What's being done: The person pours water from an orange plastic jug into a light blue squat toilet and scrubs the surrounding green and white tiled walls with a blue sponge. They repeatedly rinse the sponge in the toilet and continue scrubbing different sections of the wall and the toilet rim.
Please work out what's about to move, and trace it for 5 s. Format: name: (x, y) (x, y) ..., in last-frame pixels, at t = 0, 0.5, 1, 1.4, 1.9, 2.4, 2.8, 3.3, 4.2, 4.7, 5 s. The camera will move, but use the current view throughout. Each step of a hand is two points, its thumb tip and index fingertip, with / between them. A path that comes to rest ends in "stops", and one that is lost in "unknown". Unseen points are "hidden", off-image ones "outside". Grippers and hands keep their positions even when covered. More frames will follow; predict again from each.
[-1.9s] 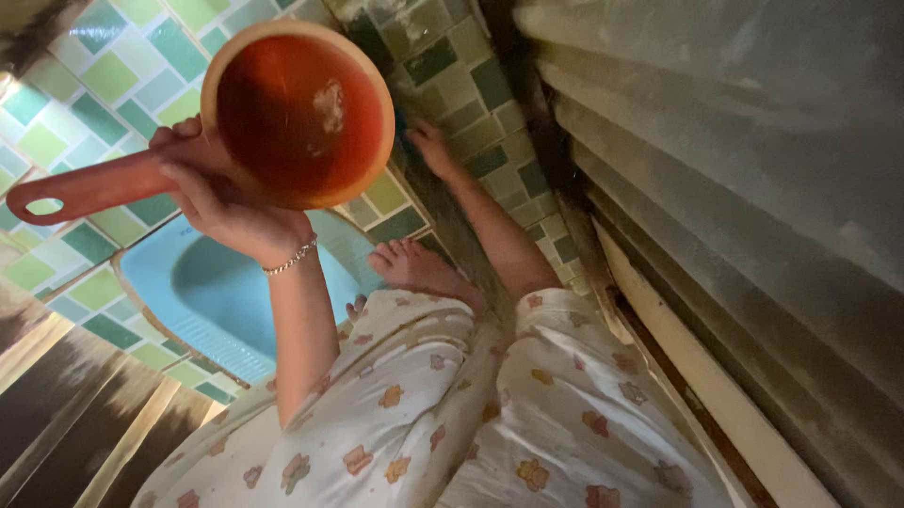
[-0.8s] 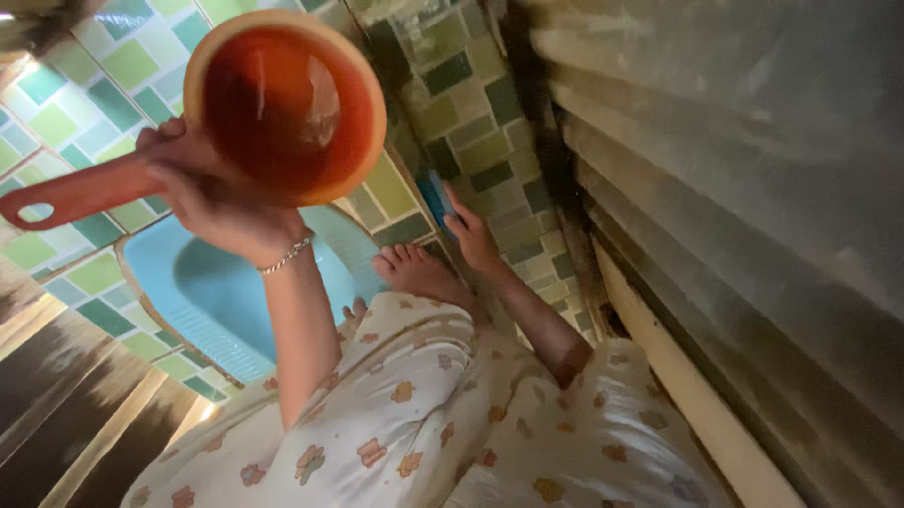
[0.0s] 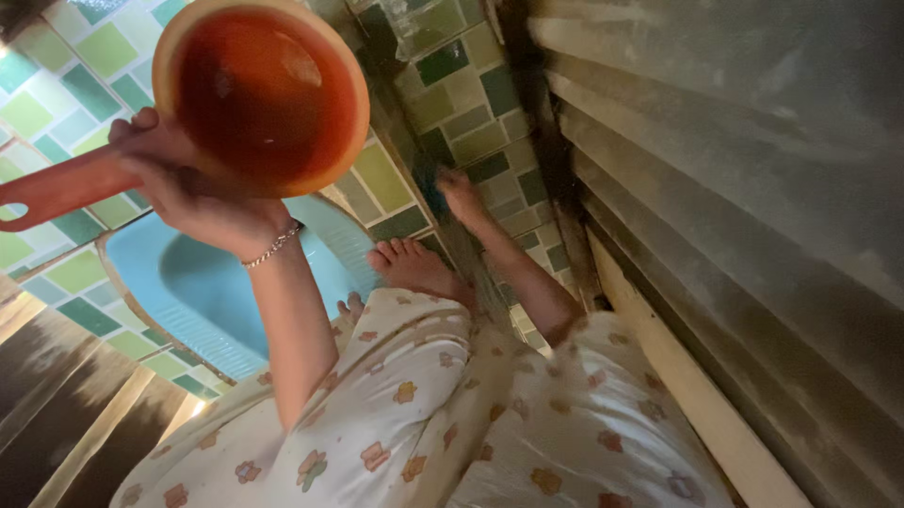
orange plastic water dipper with red handle: (254, 99) (231, 100) (216, 107) (189, 110) (16, 189) (31, 359) (32, 479) (89, 507) outside outside outside
blue scrub brush: (431, 188) (439, 198) (388, 99) (406, 124) (350, 77) (55, 314) (83, 407) (104, 496) outside outside outside
left hand: (119, 166)/(123, 123) (99, 168)/(109, 130) (89, 184)/(101, 146) (56, 169)/(95, 153) outside outside outside outside outside outside outside
right hand: (435, 180)/(431, 171) (447, 206)/(448, 180) (402, 116)/(401, 84) (417, 130)/(419, 103) (392, 70)/(365, 86) (112, 334)/(95, 307) (121, 408)/(105, 394) (110, 507)/(109, 482) outside outside outside

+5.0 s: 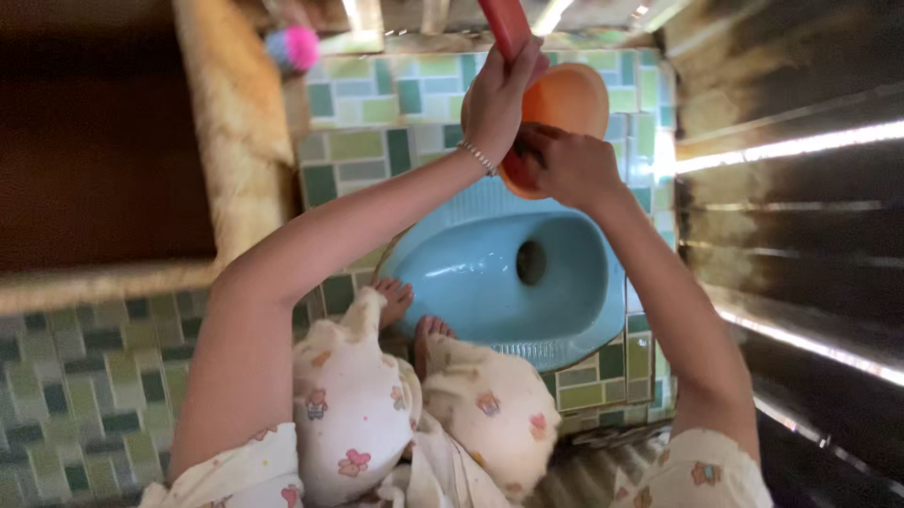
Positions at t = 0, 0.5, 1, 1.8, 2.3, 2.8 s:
orange plastic water dipper with red handle: (551, 116) (370, 93) (278, 99) (293, 112) (296, 129) (277, 135)
blue scrub brush: (528, 144) (422, 92) (420, 158) (367, 247) (349, 213) (347, 216)
left hand: (527, 50)/(533, 41) (276, 44)/(294, 37) (166, 68)/(189, 84) (197, 89)/(209, 96) (194, 110)/(200, 110) (174, 120)/(186, 123)
right hand: (525, 155)/(517, 136) (462, 64)/(434, 90) (459, 165)/(412, 157) (384, 271)/(367, 251) (375, 237)/(356, 222) (359, 234)/(344, 217)

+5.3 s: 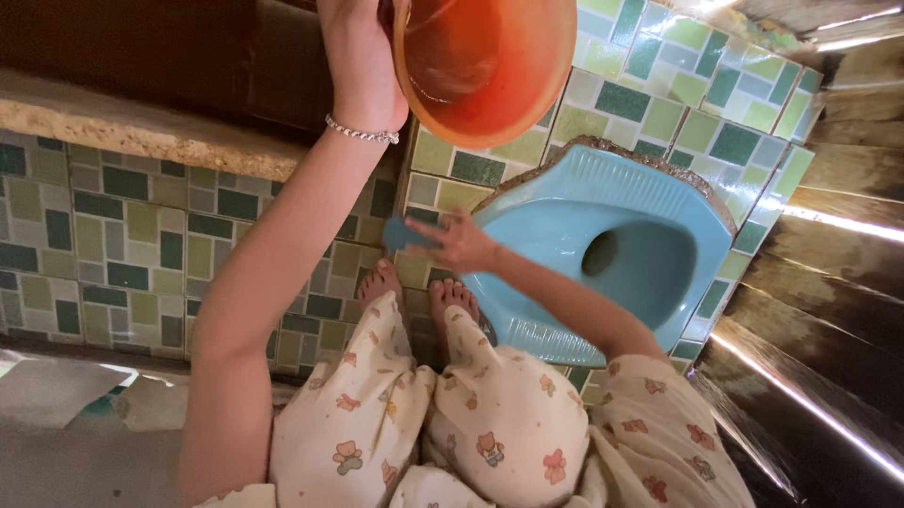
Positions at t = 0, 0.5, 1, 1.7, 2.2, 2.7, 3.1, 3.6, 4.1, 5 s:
orange plastic water dipper with red handle: (480, 56) (476, 52) (473, 45) (475, 48) (503, 63) (505, 26) outside outside (862, 321) (559, 320)
blue scrub brush: (410, 234) (410, 233) (407, 197) (435, 232) (462, 173) (595, 101) (510, 124) (839, 180) (663, 233) (551, 428)
right hand: (435, 244)/(411, 234) (431, 245)/(406, 229) (433, 218)/(415, 199) (458, 242)/(436, 231) (474, 200)/(469, 178) (552, 135)/(571, 107) (499, 159)/(500, 124) (832, 242)/(829, 162) (618, 260)/(675, 212) (563, 437)/(565, 394)

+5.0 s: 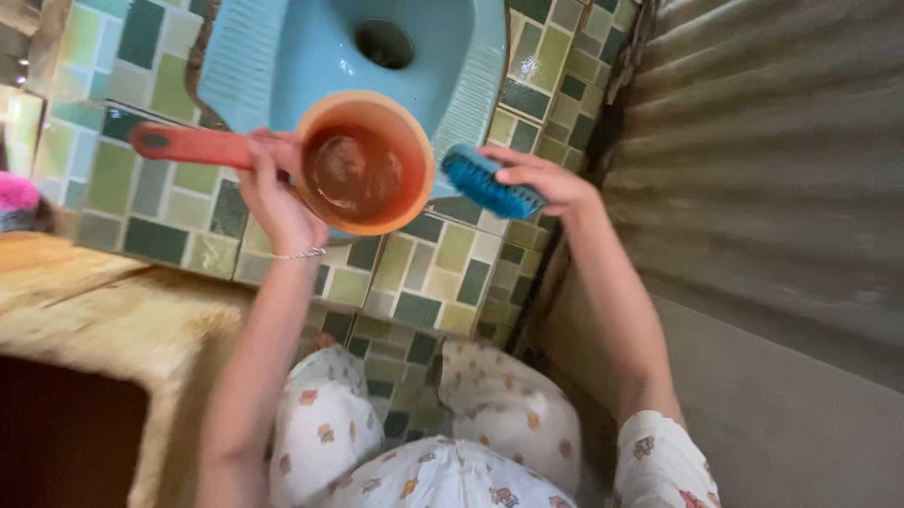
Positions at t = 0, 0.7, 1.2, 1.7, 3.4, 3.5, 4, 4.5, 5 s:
orange plastic water dipper with red handle: (353, 161) (314, 138) (343, 128) (344, 117) (360, 68) (356, 66) (324, 72) (303, 91) (348, 119)
blue scrub brush: (492, 182) (441, 163) (442, 165) (444, 143) outside (474, 30) (500, 2) (475, 101) (441, 161)
left hand: (250, 142)/(261, 129) (211, 131)/(217, 109) (240, 109)/(249, 86) (253, 98)/(259, 78) (294, 61)/(291, 44) (290, 63)/(286, 46) (257, 75)/(252, 58) (231, 94)/(221, 73) (285, 105)/(286, 91)
right hand: (492, 174)/(464, 154) (446, 180)/(437, 153) (440, 175)/(436, 145) (451, 163)/(441, 131) outside (469, 47)/(469, 13) (488, 11)/outside (469, 116)/(473, 83) (443, 160)/(439, 135)

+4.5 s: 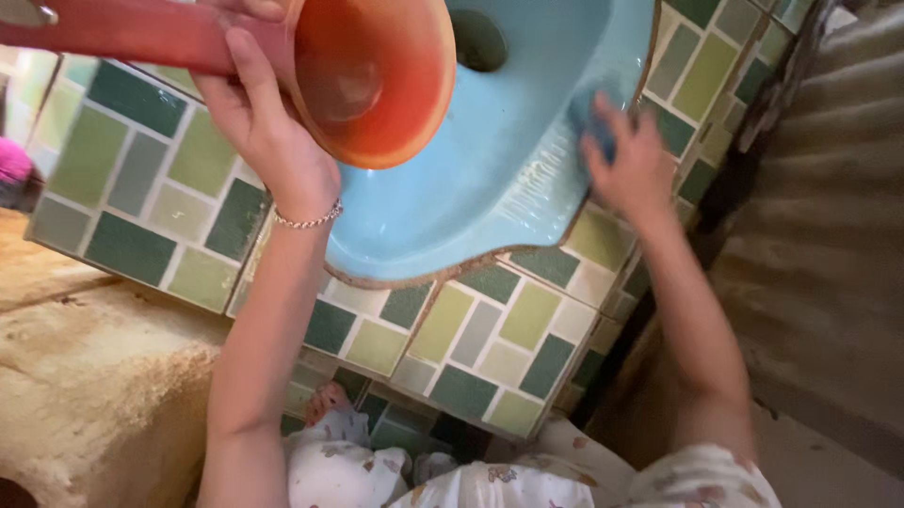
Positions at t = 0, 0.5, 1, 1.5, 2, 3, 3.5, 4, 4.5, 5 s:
orange plastic water dipper with red handle: (359, 68) (420, 120) (412, 123) (403, 129) (412, 137) (352, 145) (291, 135) (266, 99) (226, 59) (358, 25)
blue scrub brush: (595, 124) (531, 201) (500, 245) (537, 253) (573, 252) (594, 166) (428, 234) (433, 78) (410, 126) (405, 204)
left hand: (240, 51)/(234, 21) (326, 84)/(331, 62) (314, 91)/(321, 69) (299, 94)/(301, 64) (310, 97)/(313, 66) (210, 94)/(206, 74) (257, 83)/(240, 63) (234, 62)/(232, 59) (276, 73)/(265, 39) (389, 53)/(379, 4)
right hand: (583, 144)/(597, 99) (533, 200)/(535, 166) (507, 261)/(499, 222) (532, 273)/(527, 234) (559, 272)/(549, 229) (571, 188)/(583, 143) (431, 263)/(411, 221) (418, 110)/(416, 70) (408, 143)/(405, 101) (417, 222)/(403, 188)

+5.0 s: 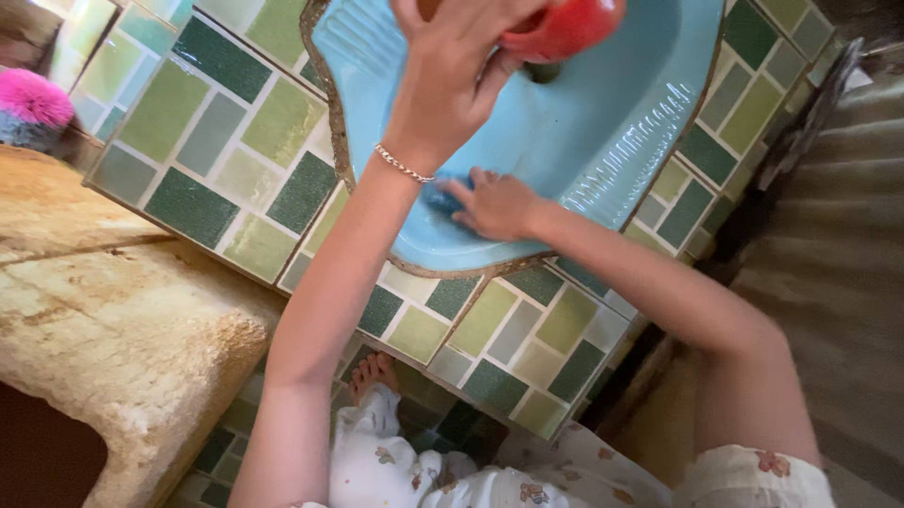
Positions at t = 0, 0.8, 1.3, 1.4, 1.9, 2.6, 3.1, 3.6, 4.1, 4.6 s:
orange plastic water dipper with red handle: (501, 17) (431, 2) (452, 11) (439, 2) (415, 22) (448, 56) (469, 104) (276, 159) outside outside
blue scrub brush: (451, 196) (569, 76) (590, 84) (570, 100) (574, 118) (531, 202) (431, 215) (444, 174) (152, 289) outside
left hand: (519, 47)/(531, 1) (476, 45)/outside (499, 76)/(517, 17) (493, 68)/(497, 11) (467, 77)/(462, 61) (514, 110)/(534, 67) (495, 127)/(485, 104) outside/(36, 150) outside outside
right hand: (461, 215)/(450, 180) (547, 102)/(552, 70) (578, 108)/(575, 94) (572, 114)/(564, 93) (571, 141)/(560, 119) (535, 223)/(520, 188) (451, 215)/(453, 200) (440, 119)/(410, 138) (140, 242)/(88, 267) outside

